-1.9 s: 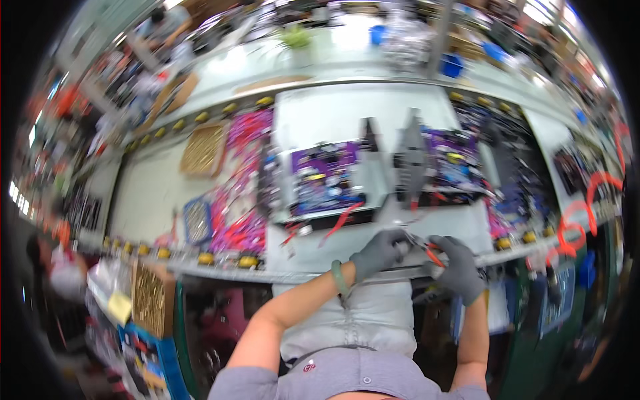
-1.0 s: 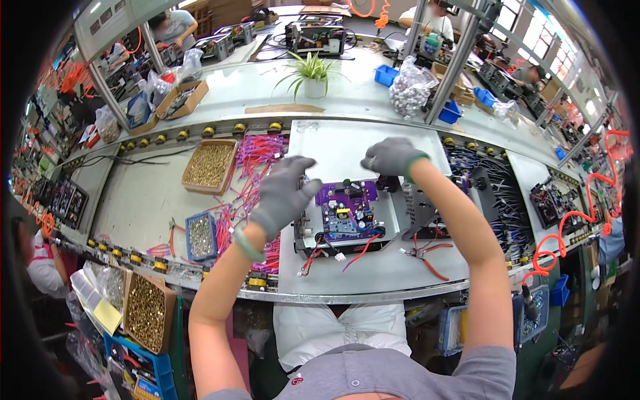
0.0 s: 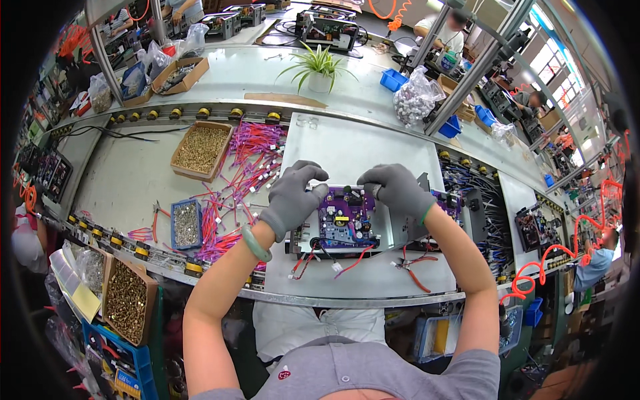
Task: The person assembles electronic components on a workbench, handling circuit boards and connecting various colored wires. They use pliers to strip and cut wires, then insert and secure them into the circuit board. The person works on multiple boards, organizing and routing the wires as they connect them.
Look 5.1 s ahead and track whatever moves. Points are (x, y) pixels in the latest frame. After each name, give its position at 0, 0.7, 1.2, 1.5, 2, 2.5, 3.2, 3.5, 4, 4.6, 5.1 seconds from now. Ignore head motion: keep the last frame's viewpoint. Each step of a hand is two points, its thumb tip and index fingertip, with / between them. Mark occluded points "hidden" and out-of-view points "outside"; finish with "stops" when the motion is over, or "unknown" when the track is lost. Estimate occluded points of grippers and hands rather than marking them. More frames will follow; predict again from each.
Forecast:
left hand: (322, 188)/(321, 179) (323, 188)/(322, 178) (321, 187)/(321, 179) (320, 189)/(321, 180) (355, 224)/(355, 219) (363, 233)/(355, 226) (341, 245)/(345, 238) (345, 249)/(343, 242) (346, 211)/(345, 204) (383, 223)/(376, 210) (379, 209)/(373, 227)
right hand: (371, 187)/(362, 181) (368, 189)/(364, 185) (376, 197)/(368, 192) (376, 209)/(366, 199) (366, 235)/(361, 225) (372, 216)/(377, 217) (365, 217)/(371, 215) (362, 221)/(363, 218) (373, 252)/(362, 235) (372, 221)/(369, 213) (380, 213)/(383, 213)

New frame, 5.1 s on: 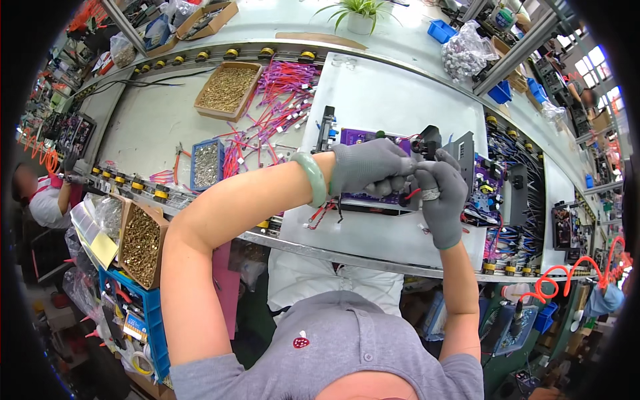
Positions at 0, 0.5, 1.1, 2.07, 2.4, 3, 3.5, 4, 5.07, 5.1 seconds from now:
left hand: (414, 163)/(405, 183) (349, 149)/(351, 143) (304, 154)/(303, 145) (318, 238)/(323, 245) (292, 207)/(288, 207) (339, 115)/(340, 129) (341, 115)/(344, 128) (344, 118)/(337, 128) (328, 136)/(328, 114) (325, 138)/(323, 114)
right hand: (415, 168)/(418, 168) (412, 170)/(409, 168) (398, 172)/(399, 157) (352, 245)/(347, 224) (351, 240)/(338, 232) (336, 192)/(346, 189) (333, 195)/(343, 189) (334, 183)/(336, 173) (356, 142)/(353, 139) (357, 145)/(353, 141)

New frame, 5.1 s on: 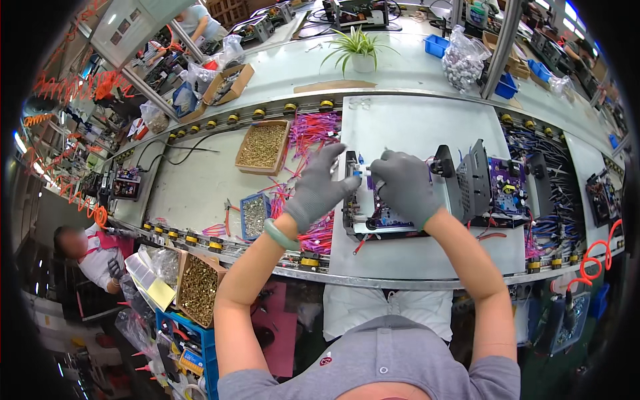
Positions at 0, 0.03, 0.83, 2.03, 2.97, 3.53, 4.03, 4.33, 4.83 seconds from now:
thin wire with white connectors: hidden hidden hidden hidden hidden (324, 171) (313, 160) (392, 148) (385, 165)
left hand: (355, 176)/(351, 157) (353, 178)/(347, 157) (351, 190)/(356, 176) (373, 193)/(373, 186) (357, 187)/(354, 168) (324, 175)/(319, 174) (308, 161)/(315, 158) (391, 160)/(392, 157) (378, 178)/(375, 176)
right hand: (380, 177)/(377, 174) (383, 178)/(379, 176) (372, 189)/(371, 185) (375, 189)/(363, 183) (368, 179)/(369, 188) (435, 193)/(431, 185) (431, 193)/(427, 186) stops

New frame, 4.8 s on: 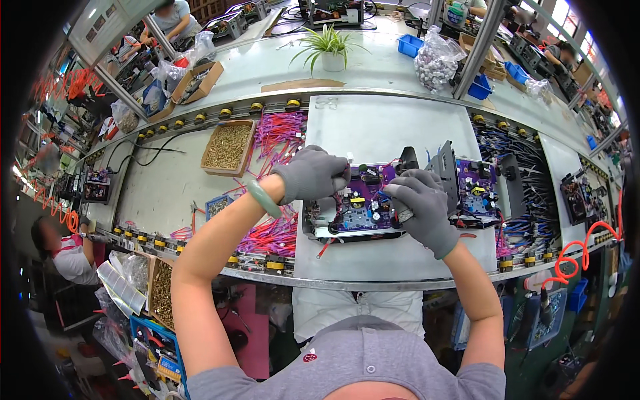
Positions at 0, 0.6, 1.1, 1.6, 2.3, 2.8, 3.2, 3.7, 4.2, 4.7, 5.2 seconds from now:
thin wire with white connectors: (348, 167) (352, 169) (350, 165) (330, 176) (332, 185) (334, 183) hidden hidden hidden hidden hidden
red and purple wire lead: hidden hidden hidden hidden hidden hidden (271, 226) (253, 196) (370, 129) (382, 170) (386, 166)
left hand: (340, 180)/(337, 178) (343, 186)/(340, 181) (343, 193)/(335, 165) (336, 174)/(333, 169) (317, 190)/(310, 171) (316, 181)/(315, 176) (276, 229)/(270, 223) (249, 196)/(248, 194) (357, 141)/(360, 142) (372, 187)/(373, 184) (373, 185)/(376, 183)
right hand: (395, 198)/(389, 190) (394, 199)/(388, 190) (393, 202)/(388, 191) (341, 181)/(337, 173) (343, 181)/(339, 174) (344, 179)/(338, 173) (394, 190)/(390, 181) (394, 194)/(392, 182) (365, 178)/(363, 172) (390, 192)/(393, 186) (388, 187)/(390, 184)

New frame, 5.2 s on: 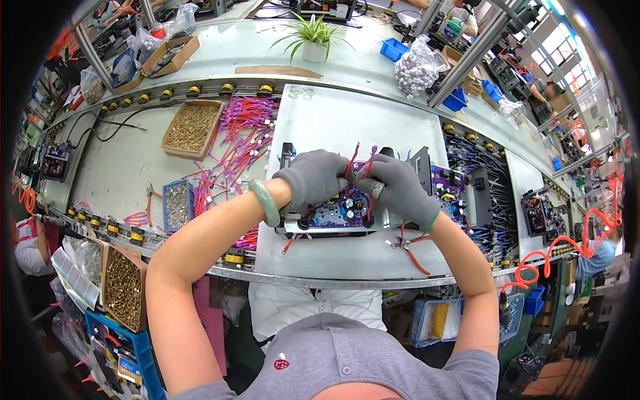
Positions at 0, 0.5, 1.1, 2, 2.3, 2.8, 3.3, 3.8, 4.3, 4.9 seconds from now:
red and purple wire lead: (361, 164) (352, 169) (350, 168) (348, 167) (350, 161) (362, 170) (361, 167) (381, 165) (377, 161) (382, 168)
left hand: (345, 182)/(347, 180) (342, 187)/(340, 184) (342, 190)/(339, 187) (344, 187)/(338, 182) (348, 180)/(342, 176) (347, 188)/(348, 179) (343, 183)/(343, 176) (380, 175)/(373, 171) (365, 175)/(362, 174) (366, 179)/(362, 175)
right hand: (362, 185)/(363, 182) (367, 190)/(365, 185) (367, 195)/(361, 185) (367, 196)/(364, 193) (363, 176)/(365, 173) (362, 178)/(366, 175) (373, 168)/(375, 162) (391, 174)/(395, 162) (391, 183)/(390, 157) (388, 181)/(386, 157)

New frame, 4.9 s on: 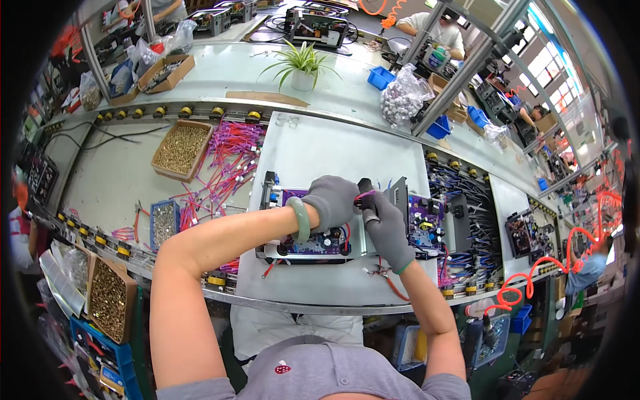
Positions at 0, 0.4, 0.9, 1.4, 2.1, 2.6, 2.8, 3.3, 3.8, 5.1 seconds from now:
open chassis with purple circuit board: (316, 226) (310, 226) (303, 226) (305, 226) (303, 225) (301, 227) stops
open chassis with purple circuit board: (426, 224) (426, 224) (426, 224) (426, 224) (426, 224) (426, 224) (426, 224) (426, 224) (410, 222) (349, 216)
red and purple wire lead: (362, 197) (352, 190) (341, 199) (345, 193) (340, 200) (341, 200) (342, 202) hidden hidden (231, 186)
white conveyor pallet board: (340, 203) (340, 203) (340, 203) (340, 203) (340, 203) (340, 203) (340, 203) (340, 203) (340, 203) (294, 198)
left hand: (346, 208)/(343, 203) (350, 204)/(350, 197) (333, 202)/(329, 200) (337, 201)/(330, 198) (333, 202)/(327, 199) (337, 200)/(330, 198) (338, 200)/(333, 197) (372, 186)/(369, 180) (391, 207)/(384, 195) (323, 182)/(299, 182)
right hand: (367, 209)/(366, 187) (365, 210)/(365, 190) (360, 211)/(361, 189) (359, 211)/(361, 192) (360, 212)/(362, 189) (359, 213)/(363, 188) (358, 214)/(363, 189) (363, 212)/(374, 187) (439, 222)/(439, 217) (374, 187)/(366, 184)

